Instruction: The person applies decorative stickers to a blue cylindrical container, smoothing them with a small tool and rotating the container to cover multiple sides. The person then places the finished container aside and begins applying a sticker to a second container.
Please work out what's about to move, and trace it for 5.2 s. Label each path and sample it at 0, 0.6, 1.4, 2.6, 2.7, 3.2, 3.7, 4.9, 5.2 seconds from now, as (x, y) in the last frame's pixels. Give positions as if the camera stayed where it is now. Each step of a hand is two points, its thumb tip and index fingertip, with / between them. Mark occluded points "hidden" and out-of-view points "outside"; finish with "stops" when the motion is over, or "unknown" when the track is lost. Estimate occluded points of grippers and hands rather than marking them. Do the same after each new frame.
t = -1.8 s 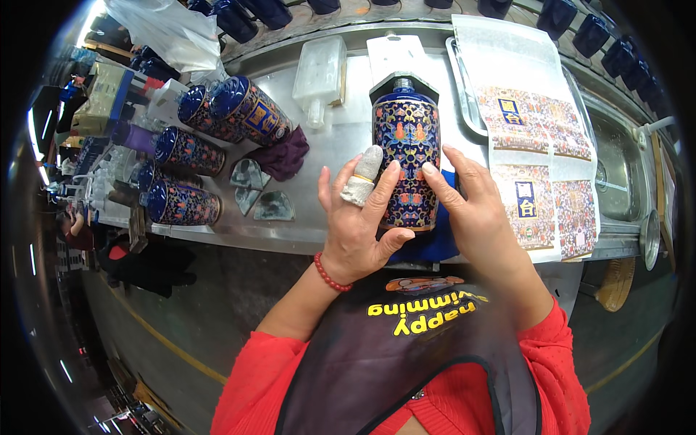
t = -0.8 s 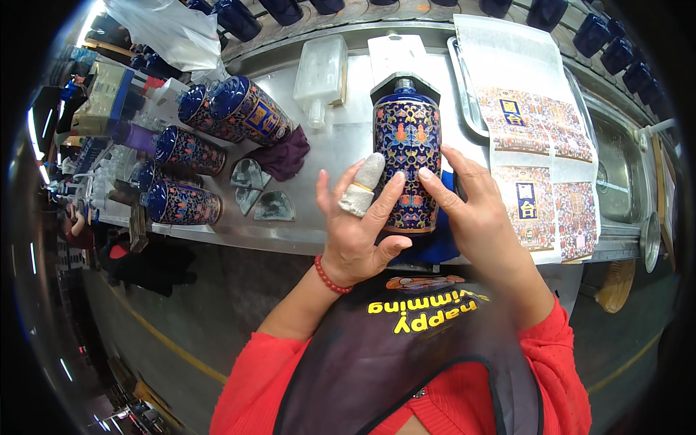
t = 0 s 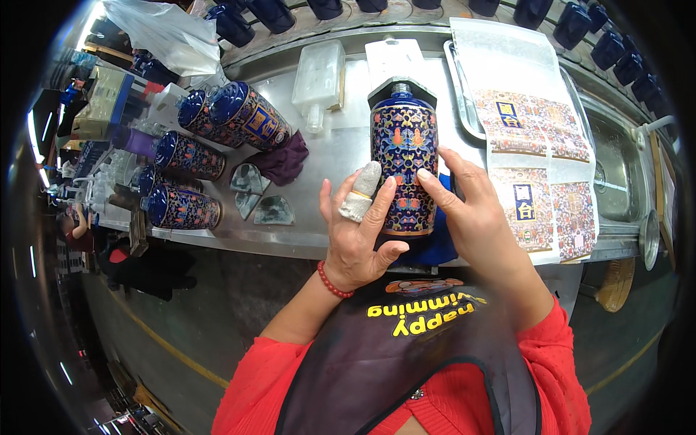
left hand: (412, 249)/(390, 179) (418, 239)/(402, 175) (413, 232)/(399, 175) (405, 178)/(388, 136) (408, 178)/(388, 136) (411, 186)/(391, 142) (402, 183)/(388, 144) (405, 180)/(391, 140) (407, 183)/(392, 139)
right hand: (447, 206)/(420, 175) (443, 203)/(416, 173) (464, 187)/(450, 152) (460, 184)/(473, 159) (462, 187)/(473, 160) (451, 193)/(450, 168) (452, 188)/(450, 162) stops

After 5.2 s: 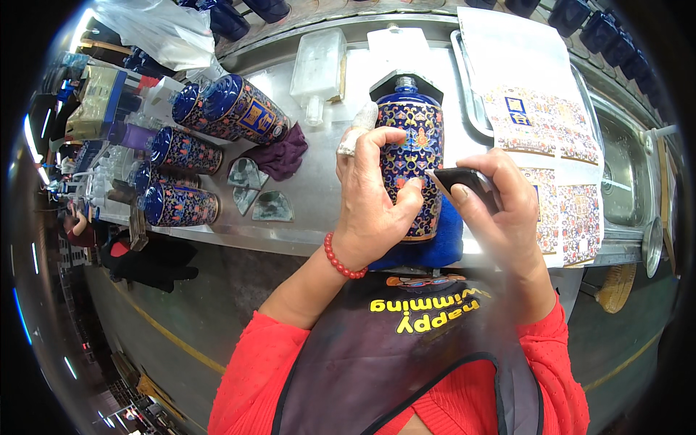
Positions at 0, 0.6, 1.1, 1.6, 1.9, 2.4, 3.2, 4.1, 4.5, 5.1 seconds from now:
black scraper: (467, 185) hidden hidden hidden (471, 187) (444, 205) (442, 212) (469, 161) stops
dark green scraper: (272, 207) (272, 207) (272, 207) (272, 207) (272, 207) (272, 207) (272, 207) (280, 204) (310, 229) (478, 208)
left hand: (410, 183)/(396, 136) (402, 191)/(388, 142) (399, 192)/(384, 145) (401, 188)/(385, 146) (413, 188)/(395, 142) (414, 189)/(398, 138) (412, 190)/(398, 141) (287, 211)/(263, 189) (316, 236)/(303, 221) (410, 228)/(417, 202)
right hand: (457, 190)/(460, 167) (438, 199)/(416, 176) (429, 184)/(438, 171) (442, 173)/(442, 157) (446, 171)/(446, 149) (446, 218)/(442, 193) (448, 226)/(441, 200) (489, 161)/(492, 133) (439, 233)/(429, 183) (483, 212)/(497, 179)

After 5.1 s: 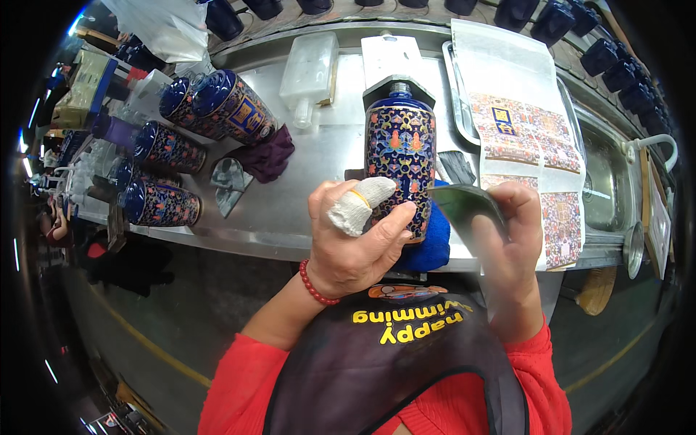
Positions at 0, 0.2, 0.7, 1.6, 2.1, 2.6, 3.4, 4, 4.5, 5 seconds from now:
dark green scraper: (470, 211) (448, 204) (425, 214) (429, 211) (446, 199) (474, 197) (482, 199) (464, 204) (451, 207) (449, 209)
left hand: (400, 232)/(408, 206) (400, 230)/(408, 203) (401, 228)/(406, 201) (402, 230)/(408, 200) (402, 221)/(405, 194) (408, 225)/(413, 186) (413, 231)/(413, 189) (397, 223)/(398, 188) (399, 222)/(398, 189) (393, 217)/(395, 189)
right hand: (472, 216)/(487, 185) (456, 220)/(468, 188) (436, 238)/(426, 216) (435, 237)/(424, 215) (455, 217)/(457, 189) (471, 203)/(476, 178) (475, 206)/(480, 181) (455, 212)/(458, 188) (443, 218)/(446, 192) (442, 219)/(445, 192)

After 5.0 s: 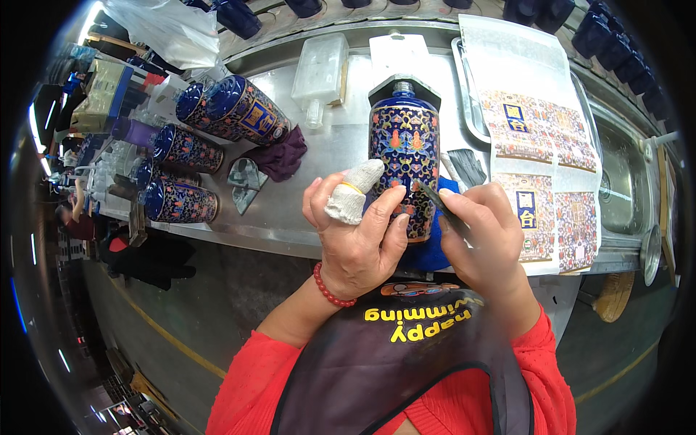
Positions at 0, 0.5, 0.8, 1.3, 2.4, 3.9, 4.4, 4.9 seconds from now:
dark green scraper: (443, 208) (450, 206) (457, 208) (452, 200) (446, 202) (428, 214) stops
left hand: (397, 216)/(398, 188) (396, 211)/(410, 190) (393, 209)/(410, 191) (385, 203)/(397, 182) (391, 188)/(387, 172) (398, 186)/(391, 158) stops
right hand: (446, 218)/(445, 191) (451, 217)/(453, 190) (456, 217)/(458, 191) (456, 211)/(459, 184) (452, 205)/(451, 178) (435, 228)/(429, 204) stops

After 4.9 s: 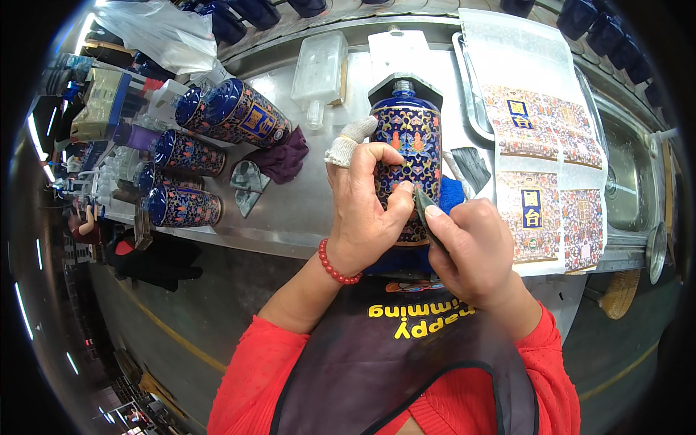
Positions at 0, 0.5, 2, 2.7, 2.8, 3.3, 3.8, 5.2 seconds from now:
dark green scraper: (427, 212) (428, 212) (448, 214) (447, 211) (451, 208) (446, 209) (455, 205) (466, 194)
left hand: (399, 189)/(393, 160) (401, 188)/(394, 160) (388, 193)/(378, 170) (384, 201)/(373, 177) (392, 205)/(385, 179) (406, 219)/(400, 187) (409, 228)/(406, 191) (429, 238)/(413, 188)
right hand: (443, 233)/(429, 211) (442, 233)/(430, 213) (457, 211)/(457, 185) (450, 211)/(457, 182) (456, 209)/(463, 178) (452, 208)/(459, 178) (463, 206)/(468, 176) (477, 199)/(479, 162)

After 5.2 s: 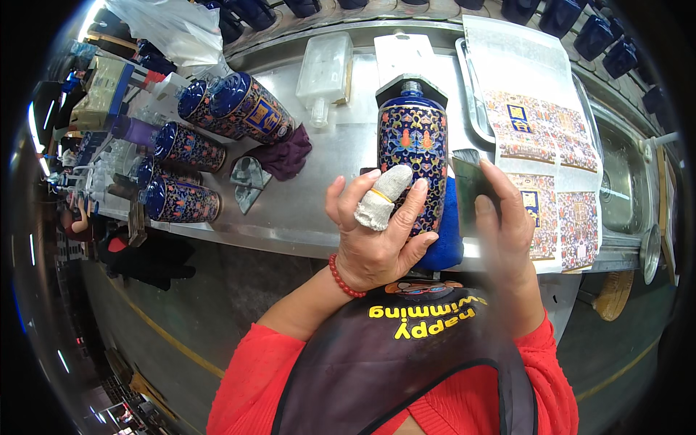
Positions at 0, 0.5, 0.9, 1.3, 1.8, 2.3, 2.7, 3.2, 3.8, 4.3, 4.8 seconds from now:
left hand: (434, 235)/(418, 185) (417, 209)/(400, 163) (411, 174)/(390, 135) (416, 179)/(390, 136) (405, 174)/(383, 136) (404, 177)/(379, 138) (415, 244)/(416, 202) (411, 253)/(403, 200) (412, 255)/(411, 206) (412, 272)/(427, 235) (415, 203)/(434, 151)
right hand: (480, 197)/(483, 161) (479, 201)/(479, 163) (478, 201)/(478, 164) (476, 201)/(477, 165) (475, 204)/(472, 169) (449, 221)/(422, 189) (457, 213)/(438, 181) (450, 225)/(424, 195) (456, 225)/(435, 187) (452, 231)/(445, 191) (447, 233)/(444, 195)

